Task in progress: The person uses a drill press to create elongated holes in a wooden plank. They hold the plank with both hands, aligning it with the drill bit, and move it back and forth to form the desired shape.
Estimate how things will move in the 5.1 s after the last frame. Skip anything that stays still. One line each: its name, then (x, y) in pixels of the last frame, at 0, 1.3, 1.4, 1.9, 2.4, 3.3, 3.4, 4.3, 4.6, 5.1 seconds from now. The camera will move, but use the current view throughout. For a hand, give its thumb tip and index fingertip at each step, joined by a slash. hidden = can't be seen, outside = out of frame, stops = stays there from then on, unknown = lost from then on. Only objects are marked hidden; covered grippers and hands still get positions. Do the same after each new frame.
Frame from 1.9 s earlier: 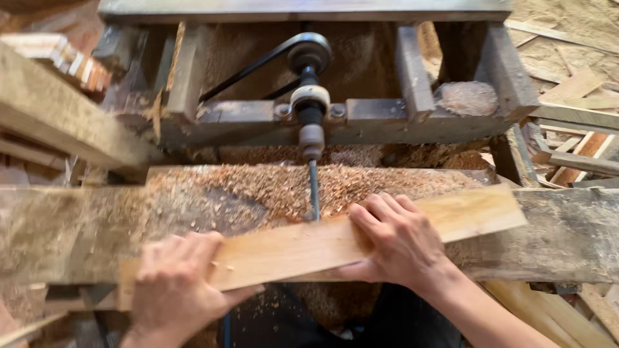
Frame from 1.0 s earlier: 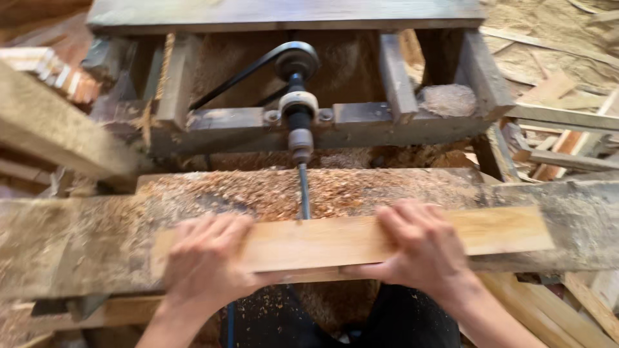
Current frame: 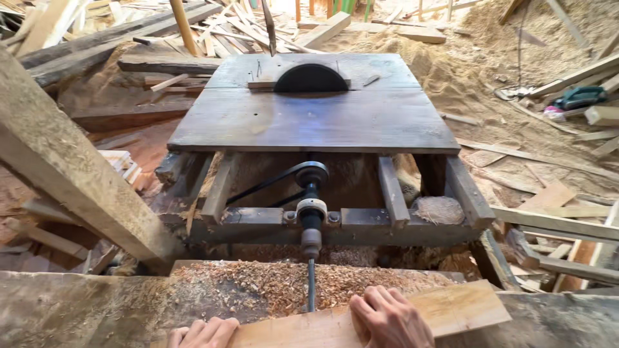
long light wooden plank: (334, 331) (363, 321) (365, 324) (328, 341) (386, 339) outside outside outside stops
left hand: (231, 344)/(235, 317) (276, 315)/(274, 306) (279, 329)/(277, 310) outside/(217, 320) outside/(279, 320) outside/(276, 327) outside/(276, 331) outside outside outside
right hand: (354, 322)/(358, 306) (397, 317)/(397, 306) (400, 320)/(400, 310) outside/(353, 321) outside/(408, 314) outside/(416, 333) outside/(417, 339) outside stops

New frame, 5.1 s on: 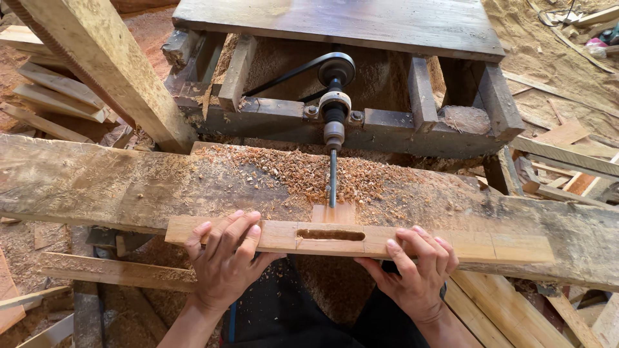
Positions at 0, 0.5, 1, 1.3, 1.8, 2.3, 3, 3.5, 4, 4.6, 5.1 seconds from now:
long light wooden plank: (362, 241) (312, 231) (269, 224) (265, 223) (237, 223) (243, 213) (239, 209) (233, 210) (231, 219) (232, 203) (228, 201)
left hand: (284, 253)/(258, 232) (241, 241)/(212, 212) (275, 244)/(244, 203) (287, 246)/(263, 208) (264, 249)/(251, 202) (275, 249)/(265, 189) (284, 245)/(257, 197) (288, 244)/(257, 198) (288, 244)/(252, 204) (282, 239)/(251, 199) (283, 242)/(252, 200)
right hand: (359, 258)/(390, 242) (437, 260)/(483, 229) (399, 252)/(435, 224) (397, 254)/(433, 226) (379, 252)/(410, 223) (346, 257)/(380, 216) (337, 251)/(377, 213) (340, 249)/(380, 209) (344, 242)/(377, 198) (336, 242)/(376, 206) (343, 241)/(380, 209)

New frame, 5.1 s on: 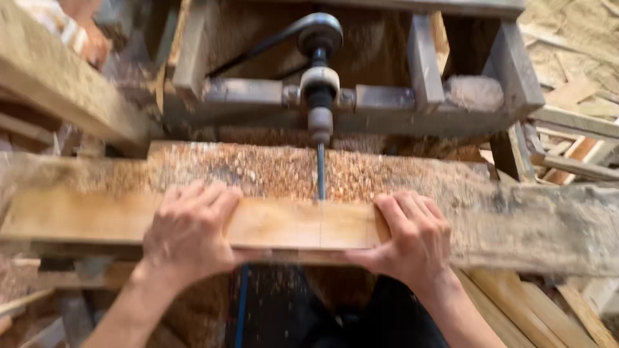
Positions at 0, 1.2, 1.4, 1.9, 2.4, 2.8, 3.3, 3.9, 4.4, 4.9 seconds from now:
long light wooden plank: (203, 220) (189, 238) (187, 235) (184, 226) (193, 225) (190, 223) (190, 227) (179, 214) (181, 240) (194, 234)
left hand: (272, 261)/(233, 212) (225, 267)/(199, 217) (223, 268)/(199, 213) (224, 260)/(202, 205) (222, 262)/(201, 202) (226, 261)/(200, 201) (236, 259)/(200, 202) (238, 248)/(208, 190) (222, 252)/(189, 221) (234, 261)/(206, 211)
right hand: (340, 253)/(380, 213) (341, 262)/(370, 236) (358, 267)/(374, 233) (391, 232)/(376, 213) (400, 245)/(373, 209) (404, 233)/(375, 198) (398, 213)/(372, 185) (398, 209)/(371, 192) (365, 301)/(367, 249) (416, 283)/(408, 228)

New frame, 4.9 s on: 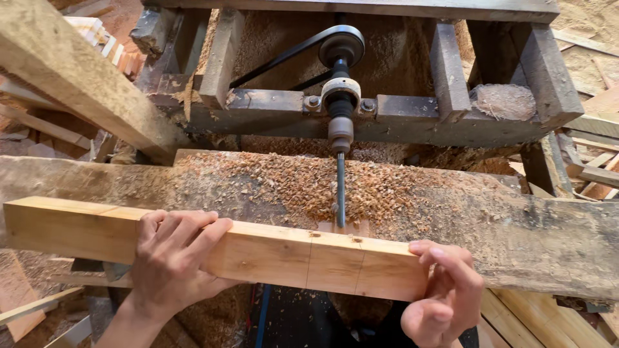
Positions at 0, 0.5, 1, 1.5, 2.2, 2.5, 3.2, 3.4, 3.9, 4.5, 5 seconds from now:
long light wooden plank: (213, 248) (212, 240) (218, 234) (210, 220) (209, 264) (209, 255) (214, 242) (218, 243) (225, 246) (225, 240) (229, 210)
left hand: (251, 276)/(224, 223) (255, 276)/(227, 217) (249, 273)/(227, 214) (247, 259)/(220, 203) (241, 285)/(210, 246) (248, 282)/(220, 231) (259, 276)/(230, 218) (256, 277)/(229, 224) (255, 279)/(227, 224) (259, 276)/(228, 221) (261, 244)/(234, 192)
right hand: (450, 312)/(438, 249) (455, 250)/(418, 218) (464, 264)/(418, 220) (442, 241)/(407, 213) (424, 335)/(407, 255) (448, 301)/(415, 245) (452, 240)/(414, 214) (456, 241)/(415, 213) (462, 242)/(418, 204) (451, 232)/(412, 199) (450, 234)/(410, 204)

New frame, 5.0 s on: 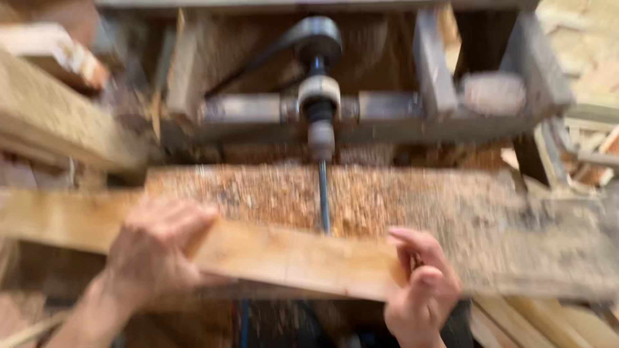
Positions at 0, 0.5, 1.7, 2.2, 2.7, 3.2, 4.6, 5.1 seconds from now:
long light wooden plank: (198, 244) (194, 265) (201, 282) (206, 279) (205, 279) (206, 277) (211, 295) (218, 283)
left hand: (242, 272)/(209, 217) (242, 294)/(210, 235) (248, 309)/(216, 248) (252, 304)/(217, 250) (254, 304)/(219, 248) (252, 302)/(218, 249) (253, 304)/(222, 267) (262, 309)/(230, 248)
right hand: (439, 260)/(397, 219) (436, 262)/(400, 231) (470, 269)/(415, 227) (479, 273)/(423, 226) (481, 265)/(423, 220) (477, 255)/(421, 212) (423, 316)/(431, 278) (479, 283)/(432, 245)

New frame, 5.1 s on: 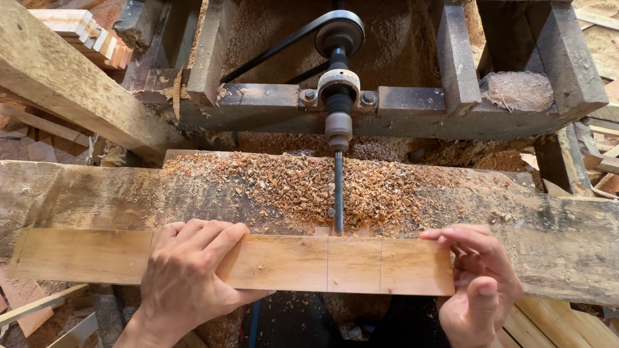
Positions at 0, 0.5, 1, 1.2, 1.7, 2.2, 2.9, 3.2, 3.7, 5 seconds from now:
long light wooden plank: (232, 261) (231, 256) (229, 250) (227, 249) (231, 247) (234, 243) (234, 237) (233, 231) (239, 263) (249, 234)
left hand: (272, 290)/(244, 229) (275, 286)/(244, 228) (274, 286)/(245, 223) (269, 285)/(241, 224) (272, 283)/(243, 222) (272, 280)/(243, 220) (271, 274)/(244, 212) (273, 272)/(245, 208) (282, 289)/(246, 239) (288, 268)/(255, 207)
right hand: (492, 277)/(444, 239) (498, 260)/(444, 222) (500, 267)/(444, 229) (504, 269)/(445, 230) (501, 264)/(446, 225) (498, 261)/(444, 219) (506, 264)/(447, 219) (500, 261)/(444, 222) (473, 269)/(445, 239) (499, 237)/(448, 212)

